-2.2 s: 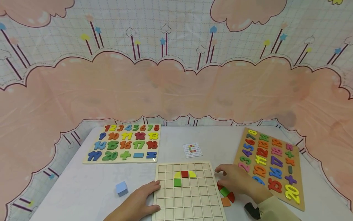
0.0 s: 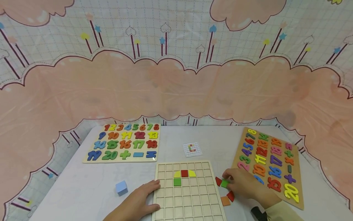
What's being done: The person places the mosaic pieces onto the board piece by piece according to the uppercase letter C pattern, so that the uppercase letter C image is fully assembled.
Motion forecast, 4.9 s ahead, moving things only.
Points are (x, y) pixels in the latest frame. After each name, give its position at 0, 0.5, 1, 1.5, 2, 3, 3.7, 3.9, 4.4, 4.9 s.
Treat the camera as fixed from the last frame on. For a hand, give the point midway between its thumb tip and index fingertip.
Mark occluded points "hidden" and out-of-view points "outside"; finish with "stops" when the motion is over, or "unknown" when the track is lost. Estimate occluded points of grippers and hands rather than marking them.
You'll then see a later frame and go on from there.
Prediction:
green square mosaic tile: (224, 184) (225, 182) (223, 180) (214, 180) (202, 181) (182, 188) (179, 191) stops
right hand: (220, 183) (222, 182) (219, 180) (210, 180) (199, 183) (181, 187) (176, 190) stops

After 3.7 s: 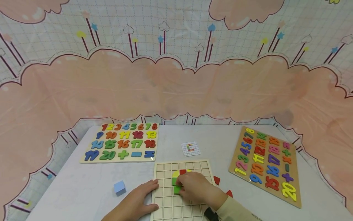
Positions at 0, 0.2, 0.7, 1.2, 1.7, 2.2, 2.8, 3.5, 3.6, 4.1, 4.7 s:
right hand: (175, 189) (174, 189) (174, 189) (175, 189) (182, 184) (200, 178) (211, 179) (212, 180) (212, 179) (213, 180) (208, 180)

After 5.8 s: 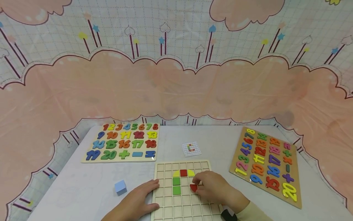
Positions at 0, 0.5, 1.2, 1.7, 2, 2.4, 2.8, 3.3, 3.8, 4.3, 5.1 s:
red quarter-circle mosaic tile: (194, 188) (194, 188) (189, 192) (185, 194) (181, 195) (180, 194) stops
right hand: (190, 188) (190, 189) (186, 193) (182, 194) (179, 195) (176, 194) (176, 193) (175, 194) (174, 194) (182, 188) (205, 186)

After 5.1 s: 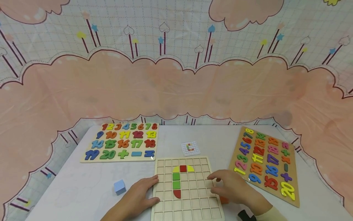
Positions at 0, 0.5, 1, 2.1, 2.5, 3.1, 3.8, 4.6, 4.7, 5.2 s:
orange square mosaic tile: (224, 200) (224, 200) (224, 200) (221, 190) (220, 186) (219, 184) (206, 184) (193, 190) (192, 190) (187, 192)
right hand: (204, 185) (218, 189) (222, 193) (217, 188) (216, 186) (215, 182) (202, 185) (189, 190) (188, 190) (184, 191)

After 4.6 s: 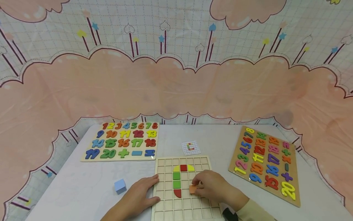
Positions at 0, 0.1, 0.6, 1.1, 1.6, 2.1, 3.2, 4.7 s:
orange square mosaic tile: (193, 189) (192, 190) (188, 192) stops
right hand: (190, 189) (188, 190) (184, 191) (185, 192) (184, 192) (184, 192) (204, 185) (223, 192)

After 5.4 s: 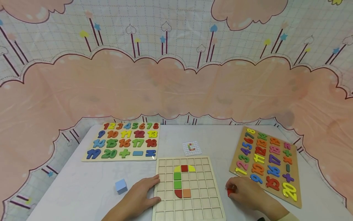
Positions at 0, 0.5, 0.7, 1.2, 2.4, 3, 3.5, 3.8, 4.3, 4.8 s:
red quarter-circle mosaic tile: (231, 192) (224, 190) (219, 189) (208, 189) (197, 192) stops
right hand: (223, 193) (217, 190) (212, 190) (201, 190) (190, 193) stops

